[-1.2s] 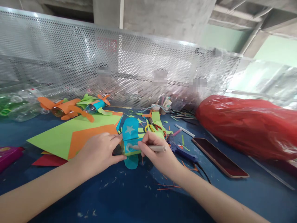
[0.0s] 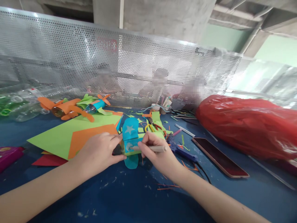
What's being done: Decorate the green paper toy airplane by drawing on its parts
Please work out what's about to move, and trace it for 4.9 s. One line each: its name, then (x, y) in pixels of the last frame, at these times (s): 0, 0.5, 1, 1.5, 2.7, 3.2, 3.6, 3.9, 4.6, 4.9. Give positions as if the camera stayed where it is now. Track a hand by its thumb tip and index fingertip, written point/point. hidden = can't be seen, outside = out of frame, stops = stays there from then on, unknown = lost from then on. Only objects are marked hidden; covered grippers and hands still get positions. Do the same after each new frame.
left hand: (120, 155)/(118, 147) (120, 154)/(118, 147) (121, 153)/(118, 148) (121, 153)/(119, 147) (122, 152)/(119, 143) stops

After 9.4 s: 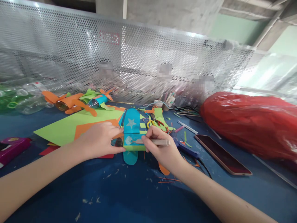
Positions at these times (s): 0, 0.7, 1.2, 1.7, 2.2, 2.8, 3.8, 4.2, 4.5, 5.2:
silver marker pen: (152, 142) (152, 142) (151, 142) (150, 142) (150, 143) (152, 142) (159, 137) (154, 139) stops
right hand: (141, 137)/(149, 142) (141, 137)/(149, 143) (141, 137)/(149, 143) (140, 137)/(147, 143) (140, 138)/(147, 144) (141, 137)/(148, 144) (148, 130)/(156, 136) (143, 131)/(152, 137) stops

